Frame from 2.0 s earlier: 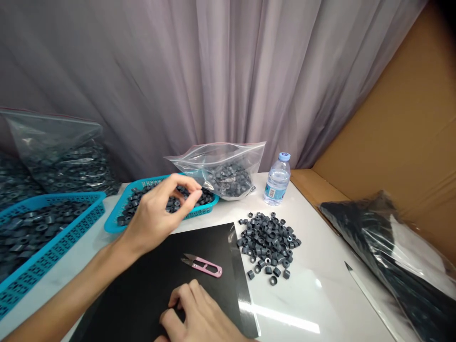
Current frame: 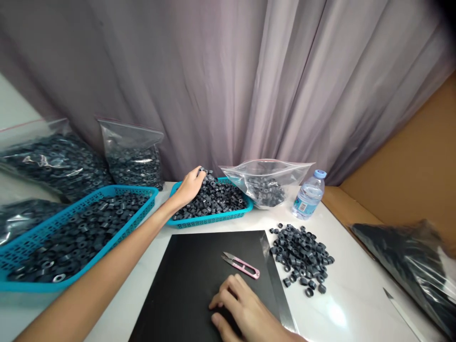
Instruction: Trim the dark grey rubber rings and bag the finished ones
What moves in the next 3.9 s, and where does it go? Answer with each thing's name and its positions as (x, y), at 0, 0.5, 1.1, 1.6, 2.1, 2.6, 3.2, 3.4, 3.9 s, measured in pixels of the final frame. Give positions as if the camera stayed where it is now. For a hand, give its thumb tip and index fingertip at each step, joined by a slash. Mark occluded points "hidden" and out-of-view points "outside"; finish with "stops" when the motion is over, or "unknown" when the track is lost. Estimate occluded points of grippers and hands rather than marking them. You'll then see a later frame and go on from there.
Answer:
handful of dark grey rubber rings: (204, 178) (206, 245) (210, 264) (208, 272) (208, 269) (206, 267) (202, 268) stops
left hand: (211, 172)/(209, 171) (208, 238)/(208, 242) (204, 267)/(210, 250) (207, 275)/(212, 251) (209, 277)/(213, 248) (198, 266)/(202, 250) (188, 251)/(196, 244) (189, 253)/(199, 247) (189, 248)/(195, 250)
right hand: (219, 319)/(210, 309) (221, 320)/(210, 312) (224, 314)/(213, 307) (249, 287)/(257, 268) (246, 270)/(251, 279) (221, 229)/(217, 235) (212, 234)/(209, 242) (213, 235)/(208, 241) (205, 221)/(198, 220)

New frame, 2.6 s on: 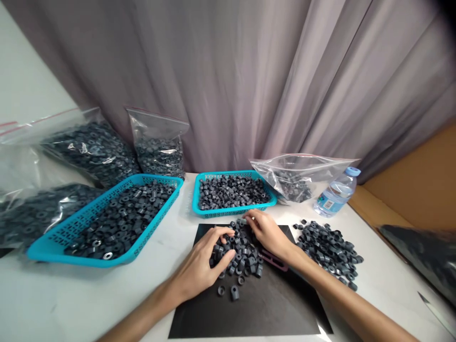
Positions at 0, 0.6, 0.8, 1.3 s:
left hand: (231, 250)/(234, 236) (222, 236)/(227, 229) (223, 238)/(230, 232) (223, 232)/(227, 235)
right hand: (247, 218)/(242, 223) (240, 222)/(236, 229) (242, 222)/(236, 228) (236, 208)/(228, 207)

